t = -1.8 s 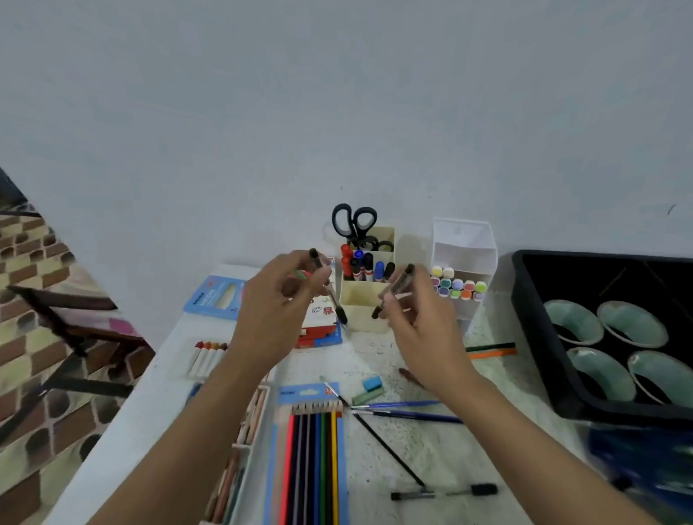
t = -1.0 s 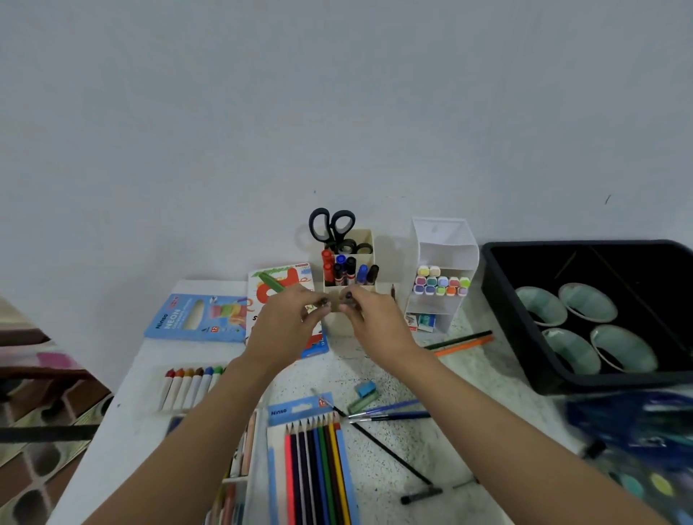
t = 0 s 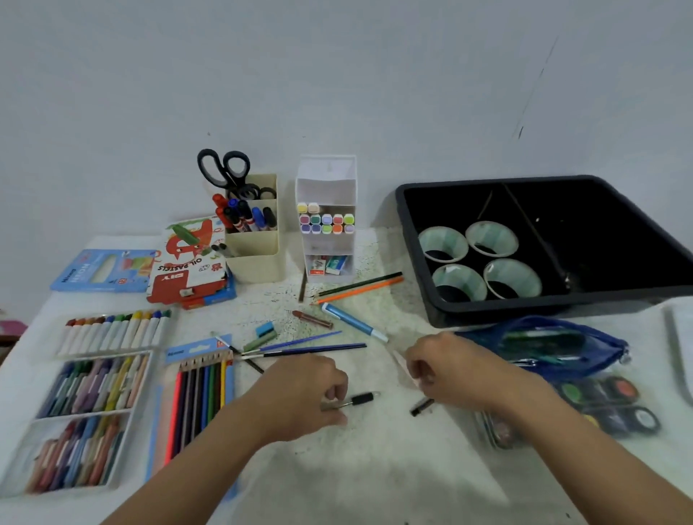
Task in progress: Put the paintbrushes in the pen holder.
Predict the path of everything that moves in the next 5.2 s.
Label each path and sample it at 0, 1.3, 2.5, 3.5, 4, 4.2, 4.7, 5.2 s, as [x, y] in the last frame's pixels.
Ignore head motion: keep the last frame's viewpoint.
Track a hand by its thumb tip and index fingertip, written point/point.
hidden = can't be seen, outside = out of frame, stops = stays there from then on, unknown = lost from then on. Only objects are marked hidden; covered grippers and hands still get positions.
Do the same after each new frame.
clear pen with black cap: [334, 405] [210, 238] [230, 249] hidden hidden hidden hidden hidden
clear pen with black cap: [431, 399] [266, 221] [249, 247] hidden hidden hidden hidden hidden
black paintbrush: [247, 360] [247, 360] [247, 360] [288, 366] [179, 251] [174, 165] [195, 108] [244, 148]
black paintbrush: [307, 350] [307, 350] [307, 350] [313, 347] [286, 229] [258, 158] [264, 102] [271, 128]
left hand: [354, 411]/[344, 393] [206, 229]/[208, 231] [240, 253]/[235, 238] [282, 360]/[285, 362] [189, 196]/[203, 193] [173, 164]/[191, 159] [214, 123]/[223, 135] [252, 150]/[252, 158]
right hand: [427, 377]/[421, 379] [265, 217]/[262, 214] [254, 251]/[252, 237] [323, 346]/[320, 348] [279, 221]/[272, 196] [251, 157]/[243, 140] [259, 102]/[251, 94] [270, 143]/[259, 134]

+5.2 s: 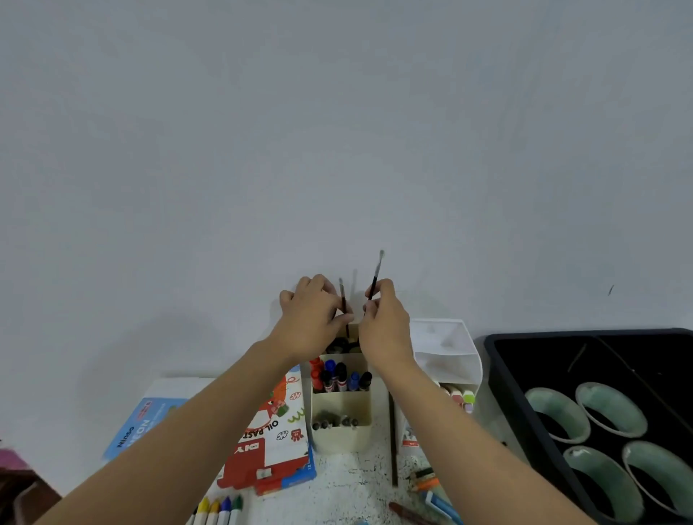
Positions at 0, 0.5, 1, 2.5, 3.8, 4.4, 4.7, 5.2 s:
black paintbrush: [344, 307] [333, 312] [335, 328] hidden hidden hidden hidden hidden
black paintbrush: [372, 288] [375, 323] [369, 331] stops
blue paintbrush: hidden hidden hidden outside [376, 294] [366, 306] [364, 324] hidden
blue paintbrush: outside outside outside outside [335, 308] [344, 315] [346, 330] hidden
left hand: [353, 310]/[349, 315] [352, 321]/[341, 320] [333, 343]/[330, 310] outside [337, 292]/[337, 297] [349, 288]/[344, 305] [359, 319]/[350, 327] [289, 369]/[282, 383]
right hand: [374, 305]/[365, 297] [367, 331]/[360, 327] [363, 382]/[363, 337] outside [380, 286]/[374, 292] [367, 301]/[366, 307] [367, 304]/[365, 310] [342, 381]/[338, 386]

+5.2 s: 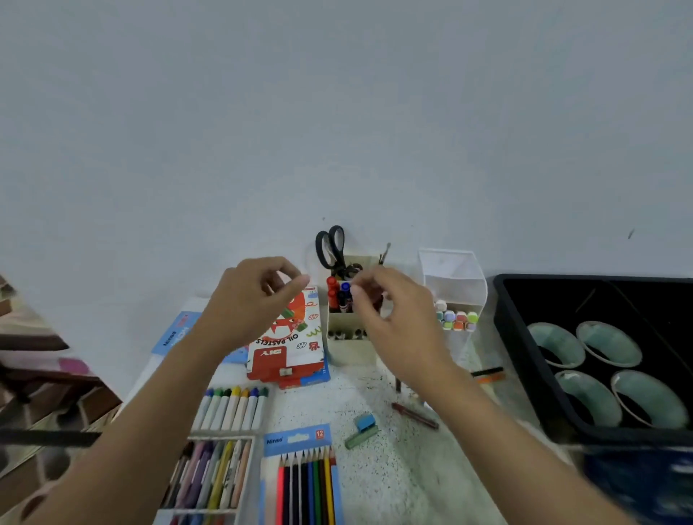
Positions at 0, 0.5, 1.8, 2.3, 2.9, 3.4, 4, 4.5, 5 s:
brown colored pencil: [397, 384] [397, 384] [404, 348] [389, 344] [394, 371] [361, 440] [353, 468] [340, 479] outside
orange colored pencil: [482, 380] [482, 380] [486, 384] [454, 393] [449, 396] [401, 473] [364, 497] [370, 470] [360, 465]
dark green colored pencil: [481, 372] [481, 372] [481, 372] [467, 382] [476, 385] stops
blue tray of colored pencils: [303, 487] outside outside stops
left hand: [310, 276]/[303, 288] [284, 469]/[291, 448] [414, 372]/[409, 365] [410, 371]/[398, 366] [409, 377]/[409, 373] [331, 490]/[342, 472] [365, 520]/[351, 515] [346, 502]/[346, 464] outside/[350, 493]
right hand: [356, 286]/[352, 290] [319, 453]/[309, 445] [434, 388]/[428, 383] [442, 394]/[432, 381] [463, 406]/[454, 382] [386, 425]/[387, 437] [345, 453]/[346, 467] [355, 428]/[354, 440] [355, 419]/[354, 433]

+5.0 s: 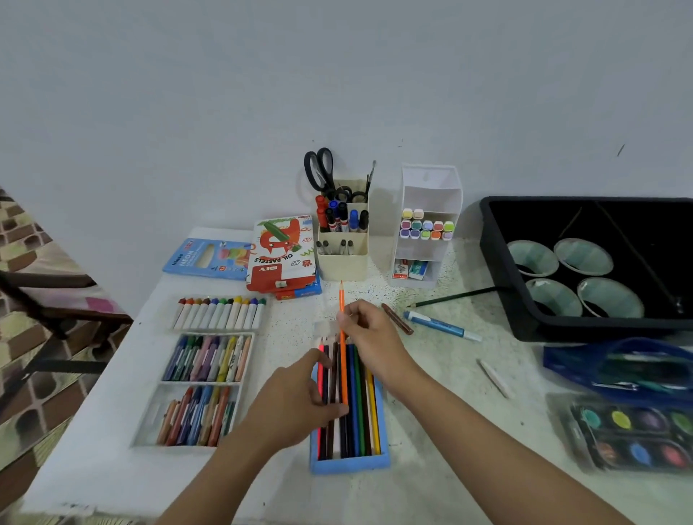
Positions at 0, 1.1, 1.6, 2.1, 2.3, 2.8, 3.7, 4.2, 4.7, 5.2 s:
orange colored pencil: [343, 349] [347, 395] [344, 403] stops
dark green colored pencil: [453, 297] [453, 297] [453, 297] [452, 296] [454, 298] [393, 291] [347, 400] [348, 402] hidden hidden
green crayon: [379, 319] [379, 319] [379, 319] [379, 319] [379, 319] [379, 319] [379, 319] [379, 319] [379, 320] [371, 301]
brown crayon: [396, 318] [396, 318] [396, 318] [396, 318] [396, 318] [396, 318] [396, 318] [396, 318] [393, 315] [400, 300]
left hand: [349, 405]/[334, 369] [338, 371]/[331, 336] [334, 372]/[330, 340] [352, 331]/[354, 318] [344, 329]/[350, 314] [332, 320]/[331, 326] [329, 325]/[332, 329] [341, 341]/[337, 345] [390, 320]/[374, 321] [370, 308]/[364, 314]
right hand: [339, 312]/[338, 323] [332, 376]/[336, 322] [340, 368]/[334, 357] [439, 300]/[427, 293] [446, 302]/[429, 294] [388, 288]/[383, 283] [330, 381]/[338, 376] [365, 353]/[358, 347] [395, 316]/[401, 325] [404, 305]/[404, 308]

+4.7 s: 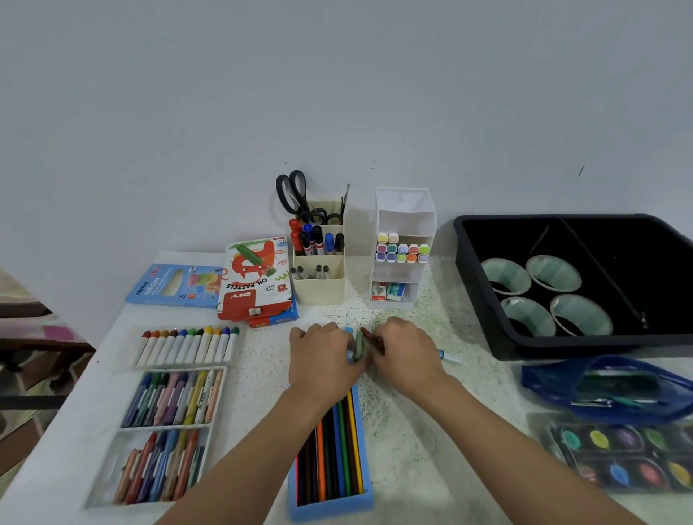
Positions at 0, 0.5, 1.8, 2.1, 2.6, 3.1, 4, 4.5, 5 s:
green crayon: [358, 345] [348, 328] [100, 482] [96, 482] [165, 461] stops
brown crayon: [372, 340] [380, 325] [130, 439] [123, 452] [95, 458] [78, 477] [147, 454] stops
white tray of crayons: [161, 429] [161, 429] [161, 429] [161, 429] [161, 429] [164, 434] [219, 426] [225, 422] [225, 422]
left hand: [369, 345]/[353, 346] [348, 335]/[342, 342] [116, 472]/[119, 460] [94, 483]/[120, 454] [99, 454]/[118, 444] [86, 483]/[113, 427] [150, 435]/[174, 412] [234, 273]/[230, 257] [234, 278]/[228, 262]
right hand: [374, 341]/[380, 350] [383, 329]/[384, 332] [141, 438]/[149, 411] [137, 444]/[148, 417] [114, 448]/[125, 427] [89, 462]/[117, 420] [164, 429]/[183, 412] [265, 319]/[270, 306] [272, 293]/[272, 297]

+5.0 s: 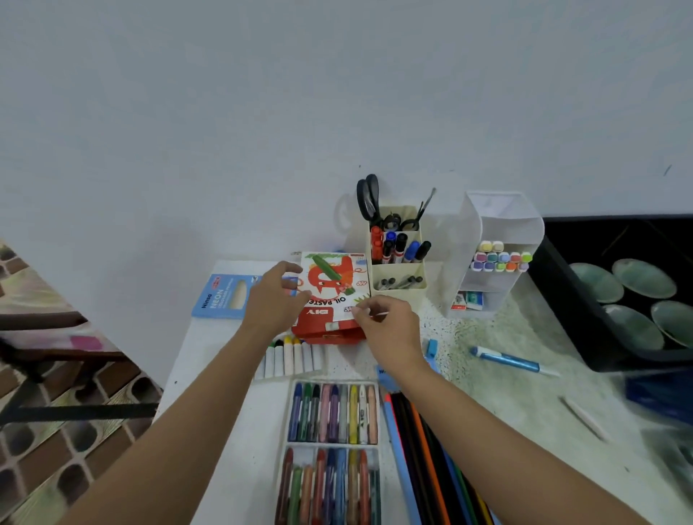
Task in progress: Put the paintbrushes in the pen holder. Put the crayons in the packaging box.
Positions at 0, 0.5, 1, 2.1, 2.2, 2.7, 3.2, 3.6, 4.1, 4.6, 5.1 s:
white tray of crayons: [330, 446] [330, 446] [330, 446] [328, 446] [325, 448] [330, 455] [348, 430] [355, 420] [353, 426] [350, 433] [348, 433]
red and white oil pastel box: [331, 294] [287, 372] [233, 480] [166, 491] [163, 494] [149, 508] [208, 491] [226, 469] [233, 473] [228, 476] [226, 475]
left hand: [310, 289]/[301, 272] [289, 390]/[290, 326] outside/[312, 406] [227, 522]/[219, 439] outside/[216, 443] outside/[211, 456] outside/[266, 443] [307, 516]/[285, 428] [309, 513]/[291, 422] [304, 524]/[294, 426] [300, 519]/[293, 421]
right hand: [356, 306]/[356, 309] [343, 342]/[334, 343] [327, 397]/[324, 392] [374, 453]/[274, 418] [375, 465]/[273, 414] [346, 496]/[283, 398] [348, 481]/[315, 368] [347, 475]/[328, 362] [345, 486]/[324, 365] [338, 491]/[320, 375] [335, 486]/[305, 386]

